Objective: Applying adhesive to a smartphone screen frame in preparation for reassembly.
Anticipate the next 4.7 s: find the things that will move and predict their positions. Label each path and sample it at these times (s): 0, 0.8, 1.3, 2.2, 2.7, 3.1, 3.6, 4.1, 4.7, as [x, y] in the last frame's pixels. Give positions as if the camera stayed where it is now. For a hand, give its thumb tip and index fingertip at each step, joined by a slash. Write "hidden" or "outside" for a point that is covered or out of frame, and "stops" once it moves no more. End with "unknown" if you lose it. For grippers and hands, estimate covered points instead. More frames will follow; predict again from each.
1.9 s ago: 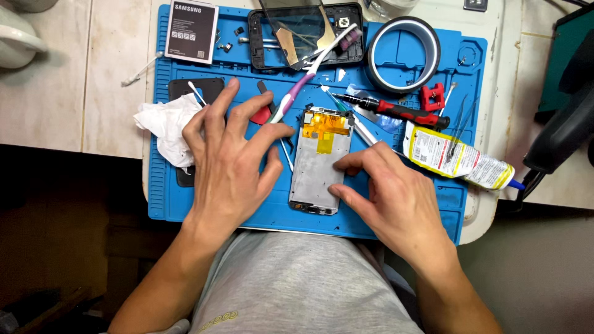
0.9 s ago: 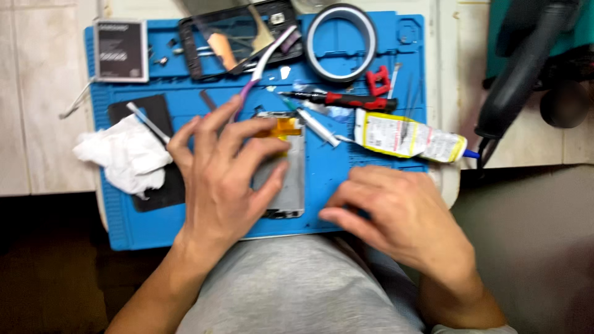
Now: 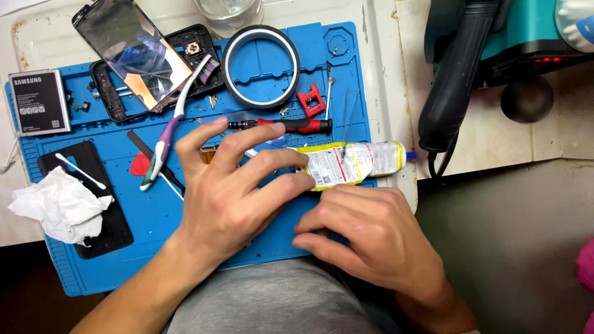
yellow glue tube: [349, 163] [187, 227] [160, 236] [164, 230] [168, 252] [183, 254] [174, 259] [173, 274] [177, 271]
blue glue cap with pin: [413, 155] [289, 225] [261, 198] [247, 215] [239, 224] [258, 229] [290, 224] [283, 248] [279, 247]
left hand: [301, 163]/[307, 181] [79, 269]/[65, 251] [58, 241]/[50, 224] [182, 240]/[146, 200] [189, 281]/[167, 227] [193, 290]/[193, 237] [182, 297]/[186, 244] [184, 313]/[190, 254] [191, 307]/[194, 252]
right hand: [293, 238]/[308, 232] [275, 242]/[295, 190] [226, 221]/[229, 194] [186, 217]/[227, 234] [198, 274]/[215, 241] [227, 259]/[222, 241] [251, 259]/[255, 237] [238, 290]/[243, 258] [238, 288]/[244, 257]

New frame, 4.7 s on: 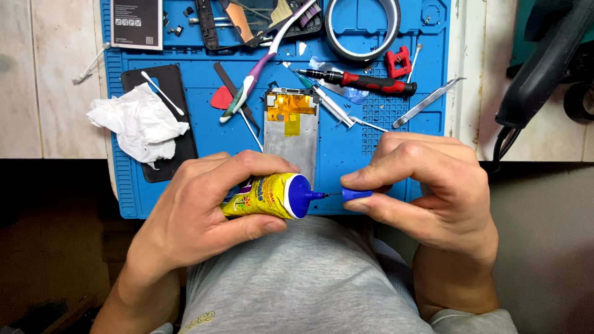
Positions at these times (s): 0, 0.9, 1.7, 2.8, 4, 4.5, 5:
left hand: [288, 224]/[291, 177] [286, 222]/[289, 174] [288, 216]/[286, 166] stops

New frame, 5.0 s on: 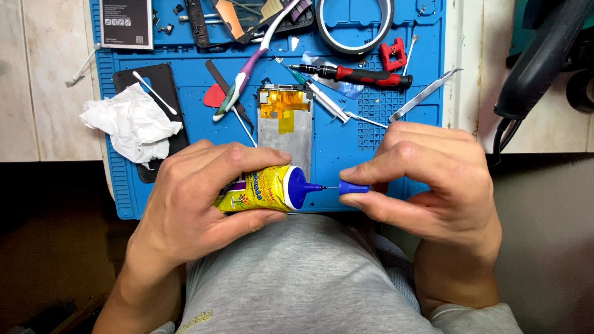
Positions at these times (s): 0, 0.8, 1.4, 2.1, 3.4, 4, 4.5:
yellow glue tube: [258, 189] [258, 189] [259, 192] [249, 182] [251, 174] stops
blue glue cap with pin: [352, 187] [352, 190] [352, 196] [363, 174] [340, 167] stops
left hand: [285, 214]/[282, 163] [284, 213]/[283, 163] [287, 217]/[284, 166] [280, 207]/[271, 153] [268, 203]/[278, 140] [272, 204]/[279, 141] [273, 206]/[280, 141]
right hand: [334, 197]/[348, 175] [335, 199]/[349, 178] [339, 205]/[346, 183] [349, 183]/[359, 163] [338, 174]/[342, 152] stops

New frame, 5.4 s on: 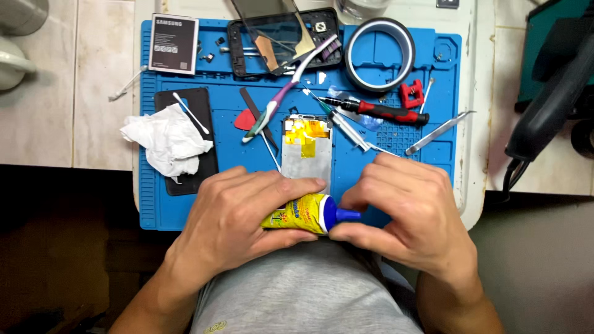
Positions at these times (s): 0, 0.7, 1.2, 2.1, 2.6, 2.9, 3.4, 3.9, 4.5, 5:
yellow glue tube: [296, 214] [310, 217] [316, 213] [286, 196] [287, 185] [276, 181] [278, 187] [278, 182] [225, 173] [225, 177]
blue glue cap with pin: [349, 215] [357, 217] [367, 217] [345, 180] [373, 158] [396, 146] [414, 129] [402, 140] [356, 138] [373, 122]
left hand: [318, 239]/[318, 185] [328, 241]/[329, 182] [336, 228]/[316, 194] [310, 215]/[298, 181] [309, 202]/[299, 168] [299, 192]/[287, 160] [294, 189]/[281, 160] [295, 184]/[282, 156] [227, 174]/[215, 159] [218, 179]/[214, 167]
right hand: [329, 232]/[349, 210] [351, 226]/[371, 221] [364, 222]/[376, 215] [350, 181]/[344, 172] [381, 160]/[378, 151] [400, 151]/[413, 145] [421, 136]/[412, 115] [398, 142]/[405, 137] [358, 148]/[363, 131] [383, 130]/[386, 120]

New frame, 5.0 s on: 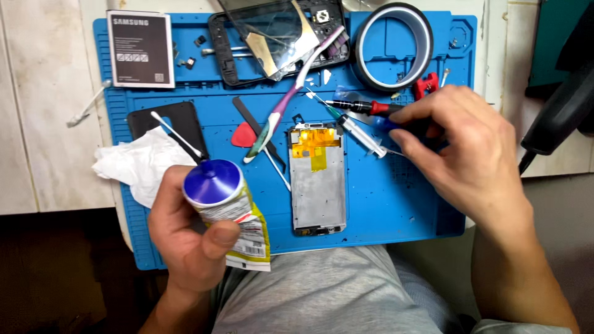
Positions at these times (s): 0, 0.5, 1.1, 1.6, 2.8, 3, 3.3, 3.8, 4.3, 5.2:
yellow glue tube: [232, 213] [286, 185] [328, 189] [302, 176] [367, 187] [354, 188] [280, 173] [200, 166] [166, 171] [279, 150]
purple, white and green toothbrush: [290, 95] [290, 95] [290, 95] [290, 95] [290, 95] [290, 95] [290, 95] [268, 129] [297, 100] [363, 168]
left hand: [228, 225]/[215, 198] [298, 192]/[268, 161] [346, 225]/[302, 139] [327, 205]/[273, 129] [373, 220]/[353, 137] [365, 222]/[342, 140] [302, 210]/[241, 130] [236, 196]/[147, 128] [201, 209]/[105, 134] [282, 189]/[226, 106]
right hand: [396, 131]/[400, 122] [398, 152]/[409, 146] [348, 258]/[344, 246] [388, 191]/[396, 152] [393, 201]/[390, 187] [372, 204]/[376, 193] [344, 193]/[350, 179] [279, 125]/[263, 107] [295, 86]/[285, 106] [370, 171]/[367, 153]

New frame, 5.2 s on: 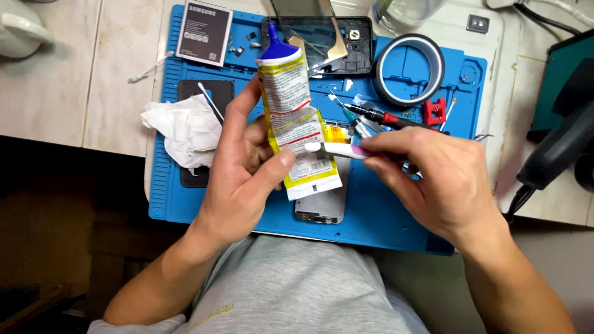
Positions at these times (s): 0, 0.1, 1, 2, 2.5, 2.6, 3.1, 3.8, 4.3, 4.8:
yellow glue tube: [295, 122] [302, 125] [323, 127] [339, 136] [343, 140] [343, 140] [333, 129] [344, 149] stops
purple, white and green toothbrush: [362, 151] [364, 155] [370, 184] [341, 186] [344, 186] [344, 186] [369, 178] hidden hidden hidden
left hand: [291, 153]/[261, 80] [286, 150]/[267, 83] [325, 166]/[297, 88] [340, 174]/[311, 84] [344, 184]/[315, 87] [343, 182]/[315, 85] [337, 171]/[301, 80] [337, 162]/[298, 72] [334, 169]/[327, 87] [343, 163]/[312, 73]
right hand: [368, 159]/[368, 143] [368, 166]/[375, 151] [336, 191]/[339, 181] [347, 189]/[352, 181] [348, 186]/[350, 178] [352, 184]/[351, 180] [355, 165]/[352, 173] [354, 186]/[351, 181] [354, 174]/[351, 183] [351, 198]/[351, 183]

